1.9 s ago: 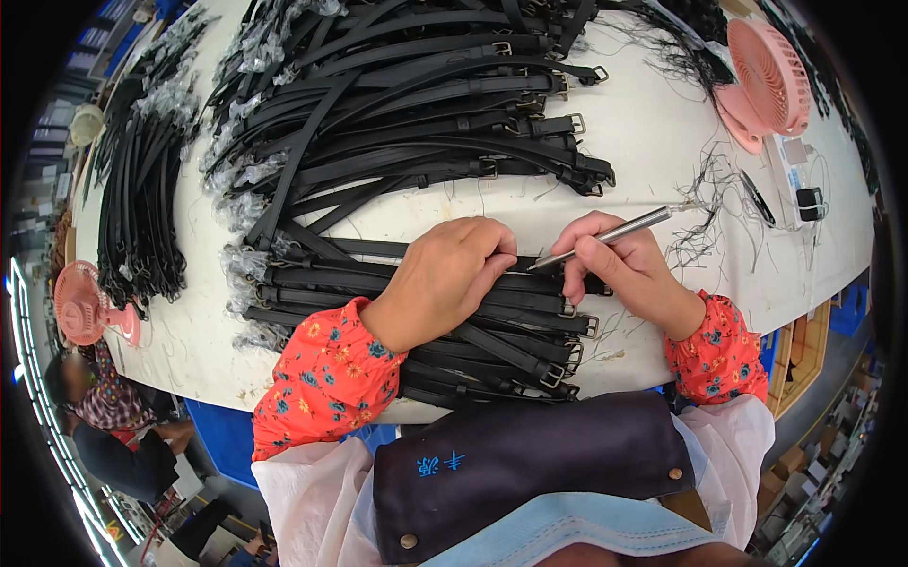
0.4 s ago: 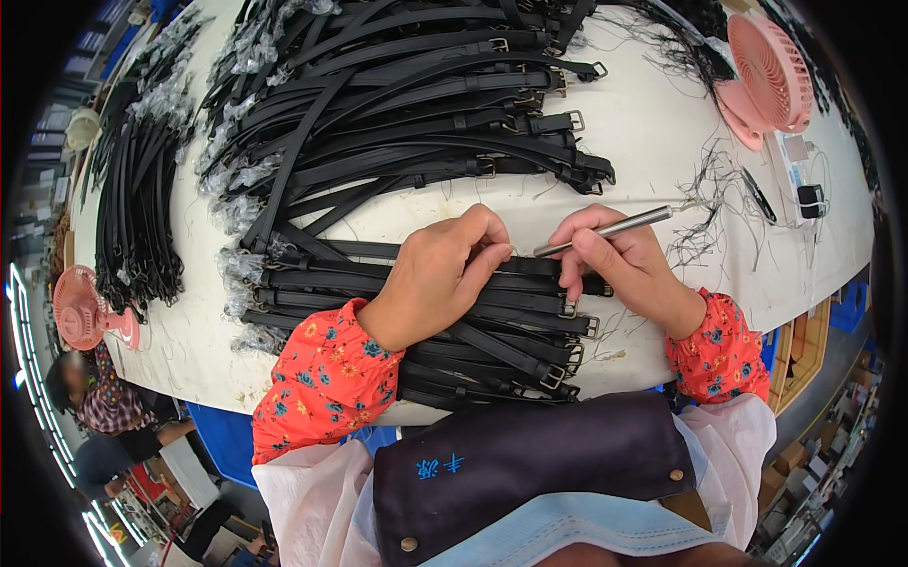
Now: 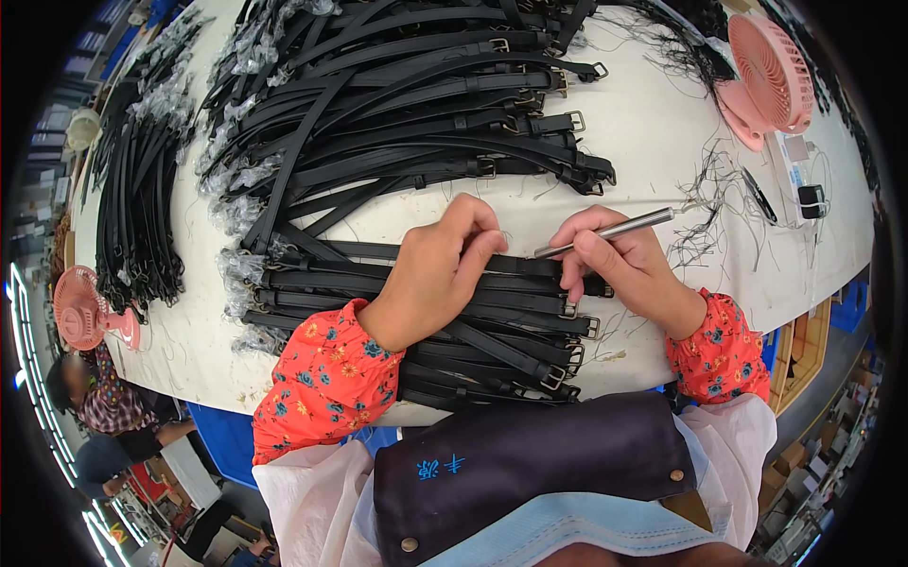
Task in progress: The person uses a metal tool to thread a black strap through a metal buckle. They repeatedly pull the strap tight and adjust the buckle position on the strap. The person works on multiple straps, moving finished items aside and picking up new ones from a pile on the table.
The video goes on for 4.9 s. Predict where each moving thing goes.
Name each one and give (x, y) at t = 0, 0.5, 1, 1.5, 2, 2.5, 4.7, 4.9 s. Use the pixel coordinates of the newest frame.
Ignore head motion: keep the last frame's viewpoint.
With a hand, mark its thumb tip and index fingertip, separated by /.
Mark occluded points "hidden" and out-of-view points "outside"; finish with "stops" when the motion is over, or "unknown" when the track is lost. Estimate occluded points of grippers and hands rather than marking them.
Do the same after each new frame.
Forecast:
silver pen-shaped metal tool: (603, 234) (614, 228) (613, 229) (614, 226) (608, 236) (608, 236) (600, 205) (611, 224)
black strap with metal buckle: (418, 255) (418, 257) (418, 256) (419, 256) (423, 256) (423, 255) (418, 307) (418, 277)
left hand: (494, 241)/(490, 230) (495, 263)/(500, 254) (504, 273)/(509, 247) (511, 257)/(510, 250) (508, 270)/(502, 265) (508, 290)/(502, 279) (502, 317)/(507, 300) (467, 219)/(493, 159)
right hand: (580, 234)/(555, 246) (594, 229)/(563, 223) (595, 229)/(563, 221) (593, 223)/(564, 233) (581, 234)/(557, 251) (579, 233)/(554, 250) (584, 214)/(576, 192) (583, 231)/(582, 217)

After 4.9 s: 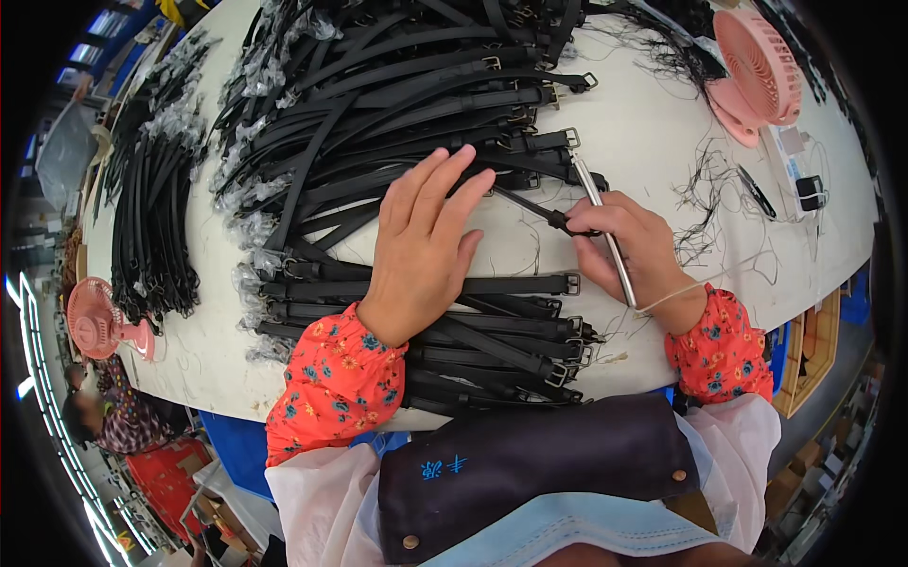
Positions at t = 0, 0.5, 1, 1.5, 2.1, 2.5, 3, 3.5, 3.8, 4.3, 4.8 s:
silver pen-shaped metal tool: (606, 230) (615, 226) (596, 236) (588, 242) (582, 249) (575, 253) (582, 252) (600, 241) stops
black strap with metal buckle: (423, 174) (421, 208) (417, 219) (416, 243) (411, 251) stops
left hand: (469, 231)/(489, 173) (350, 171)/(330, 193) (333, 190)/(315, 192) (509, 273)/(519, 241) (505, 271)/(510, 245) (519, 271)/(520, 246) (476, 269)/(489, 233) (510, 261)/(512, 252) (501, 275)/(500, 269) unknown
right hand: (580, 237)/(577, 223) (590, 232)/(587, 217) (573, 246)/(571, 233) (561, 258)/(559, 237) (558, 267)/(558, 246) (551, 272)/(550, 252) (560, 263)/(563, 252) (575, 253)/(562, 219) (582, 250)/(557, 256) (572, 250)/(551, 255) unknown

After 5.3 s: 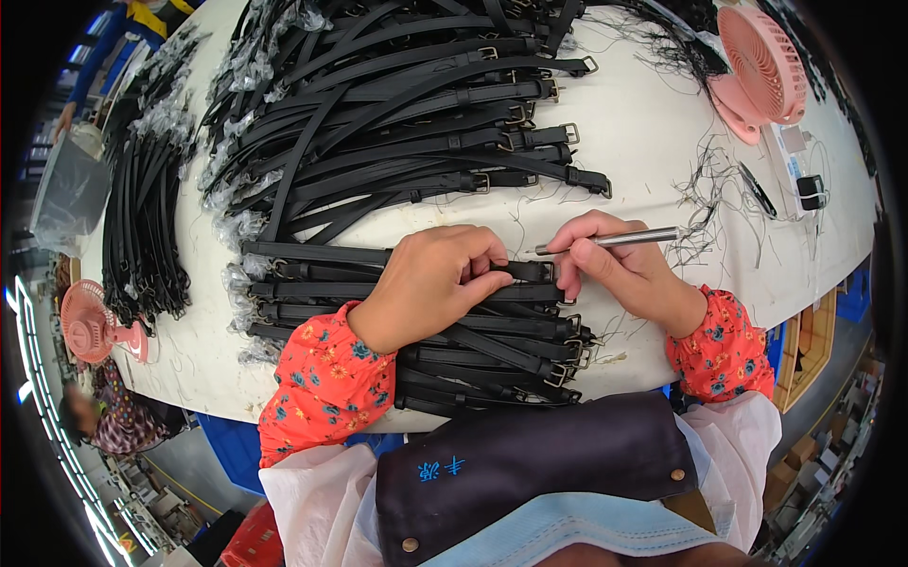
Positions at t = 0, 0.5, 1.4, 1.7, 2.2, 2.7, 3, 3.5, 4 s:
silver pen-shaped metal tool: (607, 241) (610, 240) (595, 243) (593, 243) (597, 236) (596, 240) (597, 239) (616, 242) (635, 203)
black strap with metal buckle: (409, 259) (408, 245) (403, 243) (401, 244) (397, 243) (402, 243) (402, 241) (403, 255) (403, 255)
left hand: (497, 284)/(492, 270) (489, 264)/(494, 252) (494, 245)/(492, 239) (495, 245)/(493, 240) (496, 240)/(491, 236) (493, 240)/(488, 235) (495, 238)/(489, 230) (332, 239)/(312, 217) (325, 413)/(325, 408)
right hand: (577, 247)/(551, 249) (578, 246)/(551, 250) (563, 249)/(538, 251) (561, 246)/(538, 248) (567, 240)/(541, 243) (567, 246)/(538, 248) (568, 244)/(542, 246) (586, 240)/(567, 222) (594, 184)/(568, 167)

